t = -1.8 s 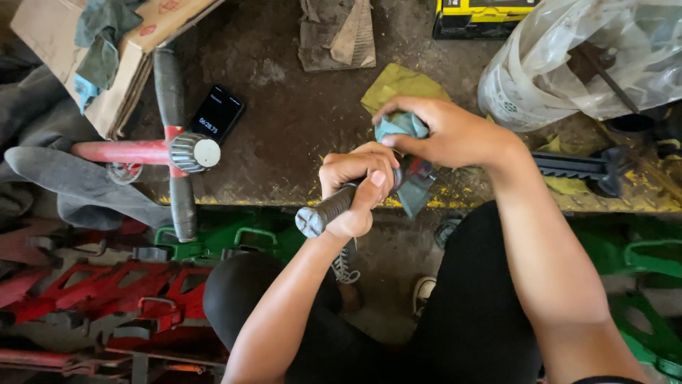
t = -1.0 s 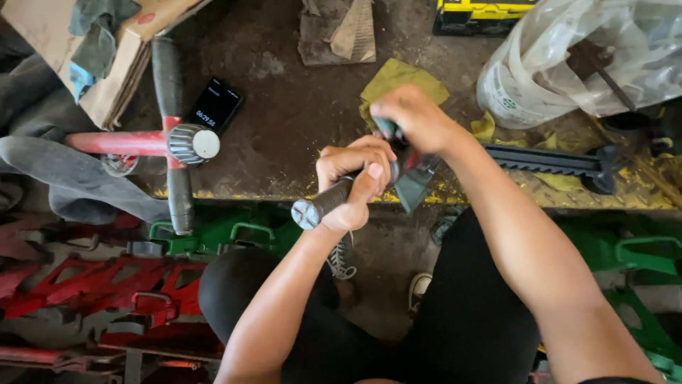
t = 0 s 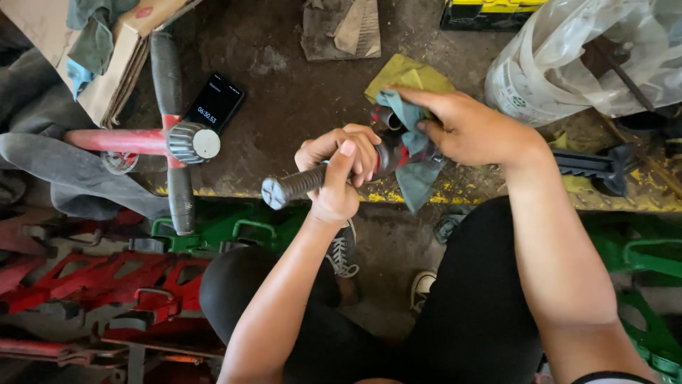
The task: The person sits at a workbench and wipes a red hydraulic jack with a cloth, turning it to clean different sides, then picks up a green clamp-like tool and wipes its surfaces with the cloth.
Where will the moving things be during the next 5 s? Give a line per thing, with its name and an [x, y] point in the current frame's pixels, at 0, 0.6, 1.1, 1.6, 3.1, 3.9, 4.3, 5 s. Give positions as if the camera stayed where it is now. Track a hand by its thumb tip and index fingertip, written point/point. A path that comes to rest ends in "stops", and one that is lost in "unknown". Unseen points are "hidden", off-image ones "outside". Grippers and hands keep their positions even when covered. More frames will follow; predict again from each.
red hydraulic bottle jack: [357, 163] [350, 154] [368, 169] [373, 171] [364, 174] [360, 166] [354, 162] [341, 148]
light blue rag: [406, 117] [391, 88] [388, 116] [393, 108] [404, 102] [398, 97] [395, 94] [391, 90]
left hand: [349, 140]/[352, 171] [336, 132]/[333, 159] [364, 161]/[351, 184] [371, 159]/[353, 184] [349, 155]/[341, 181] [317, 145]/[328, 169] [303, 135]/[319, 164] [293, 120]/[304, 147]
right hand: [424, 130]/[386, 92] [390, 107]/[391, 87] [395, 102]/[391, 110] [393, 94]/[411, 118] [393, 75]/[402, 110] [382, 98]/[403, 132] [404, 66]/[398, 97] [422, 107]/[400, 103]

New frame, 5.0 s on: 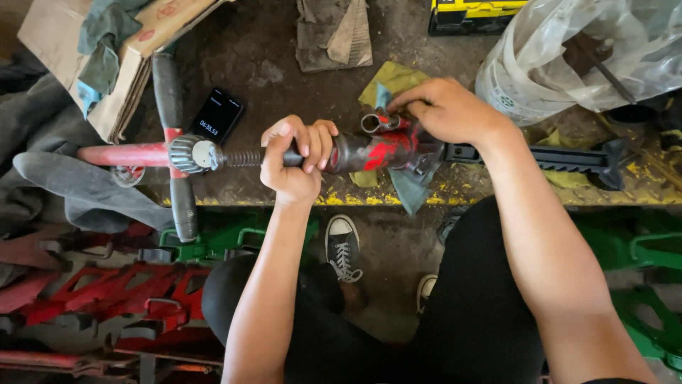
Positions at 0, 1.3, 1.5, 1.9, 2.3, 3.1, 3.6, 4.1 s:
red hydraulic bottle jack: [332, 154] [328, 147] [330, 146] [329, 141] [327, 140] [324, 141] stops
light blue rag: [383, 97] [349, 91] [349, 91] hidden hidden hidden hidden hidden
small yellow rag: hidden [377, 106] [379, 97] [414, 94] [409, 97] [403, 82] [410, 100] [407, 77]
left hand: [286, 128]/[298, 154] [296, 126]/[305, 146] [297, 124]/[304, 146] [300, 121]/[307, 141] [294, 118]/[301, 138] [290, 119]/[297, 140] stops
right hand: [413, 112]/[392, 108] [384, 117]/[362, 92] [388, 106]/[372, 89] [418, 107]/[409, 82] [413, 120]/[423, 101] [396, 95]/[409, 78] [400, 97]/[404, 85] [397, 82]/[407, 73]

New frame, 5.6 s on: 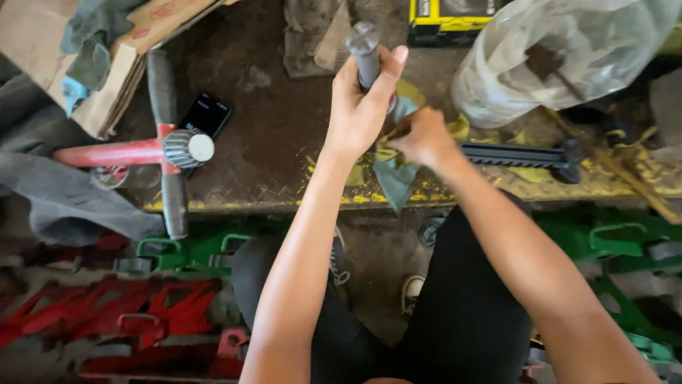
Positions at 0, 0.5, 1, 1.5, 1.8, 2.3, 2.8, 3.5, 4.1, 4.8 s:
red hydraulic bottle jack: [373, 91] [395, 73] stops
grey-blue cloth: [395, 181] [395, 181] [395, 181] [395, 181] [395, 181] [395, 181] [395, 181] [395, 181] [387, 176] [377, 170]
left hand: [400, 56]/[393, 78] [424, 56]/[409, 60] [425, 62]/[409, 63] [424, 63]/[409, 61] stops
right hand: [390, 146]/[396, 137] [375, 161]/[374, 156] [366, 162]/[361, 148] [373, 174]/[366, 163] [371, 164]/[374, 158] [366, 166]/[374, 166] [368, 161]/[378, 158] [354, 192]/[373, 164] [356, 181]/[373, 174] [371, 157]/[386, 136]

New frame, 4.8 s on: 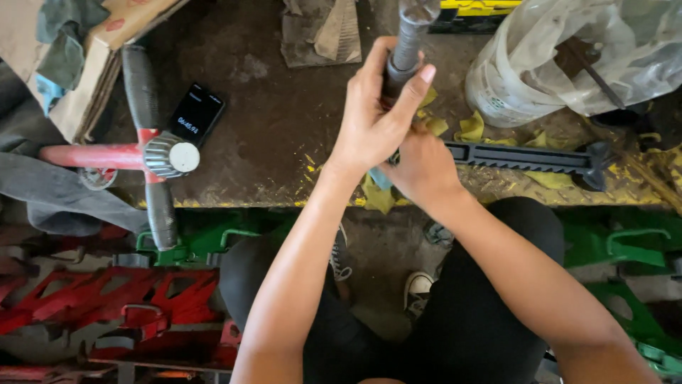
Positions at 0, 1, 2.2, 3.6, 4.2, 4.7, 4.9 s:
red hydraulic bottle jack: [399, 80] [397, 80] [322, 143] stops
grey-blue cloth: [380, 178] [408, 175] [407, 155] [410, 169] [441, 104] [423, 92] [401, 107]
small yellow rag: hidden hidden hidden hidden [419, 111] [424, 90] [402, 97]
left hand: [431, 72]/[415, 64] [426, 71]/[413, 66] [290, 111]/[292, 132] stops
right hand: [375, 163]/[392, 139] [410, 119]/[403, 109] [412, 117]/[413, 104] [402, 157]/[422, 145] [450, 102]/[447, 87] [451, 72]/[443, 55] [391, 107]/[393, 85]

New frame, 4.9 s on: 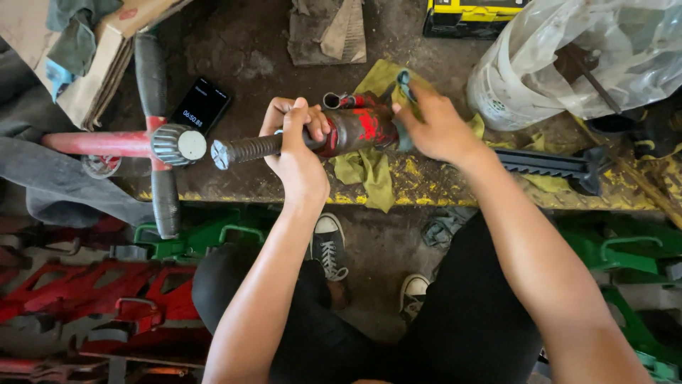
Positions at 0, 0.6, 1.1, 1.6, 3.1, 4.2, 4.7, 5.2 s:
grey-blue cloth: [405, 107] [396, 87] [399, 115] [402, 123] [398, 87] [381, 88] [413, 83] [416, 107]
small yellow rag: [407, 96] hidden hidden hidden hidden hidden hidden [429, 120]
right hand: [396, 105]/[398, 84] [405, 84]/[404, 82] [402, 85]/[400, 93] [400, 85]/[408, 114] [399, 85]/[403, 92] [383, 105]/[385, 96] [429, 99]/[427, 64] [424, 129]/[416, 111]

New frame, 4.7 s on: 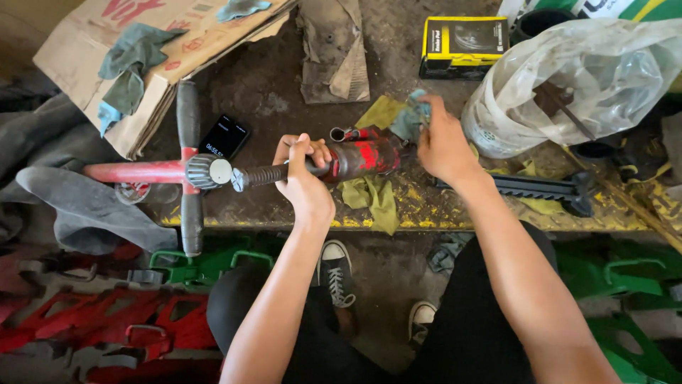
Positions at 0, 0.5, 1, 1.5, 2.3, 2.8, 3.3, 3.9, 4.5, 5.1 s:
grey-blue cloth: [410, 117] [414, 138] [405, 123] [407, 135] [425, 141] [409, 112] [351, 140] [396, 137] [374, 146] [361, 133]
small yellow rag: hidden [427, 148] [424, 139] [422, 140] [430, 137] [417, 129] [406, 135] [393, 141] hidden hidden
left hand: [304, 136]/[304, 154] [305, 136]/[306, 154] [304, 135]/[306, 154] [304, 136]/[305, 152] [302, 136]/[302, 151] [309, 133]/[307, 151] [309, 133]/[319, 147] [269, 141]/[295, 138] [292, 127]/[306, 137] [299, 128]/[307, 138]
right hand: [426, 131]/[422, 101] [423, 157]/[415, 141] [414, 146]/[404, 123] [412, 150]/[410, 132] [416, 148]/[416, 138] [408, 131]/[409, 117] [358, 159]/[355, 130] [408, 104]/[411, 121] [371, 148]/[372, 131] [378, 149]/[365, 127]

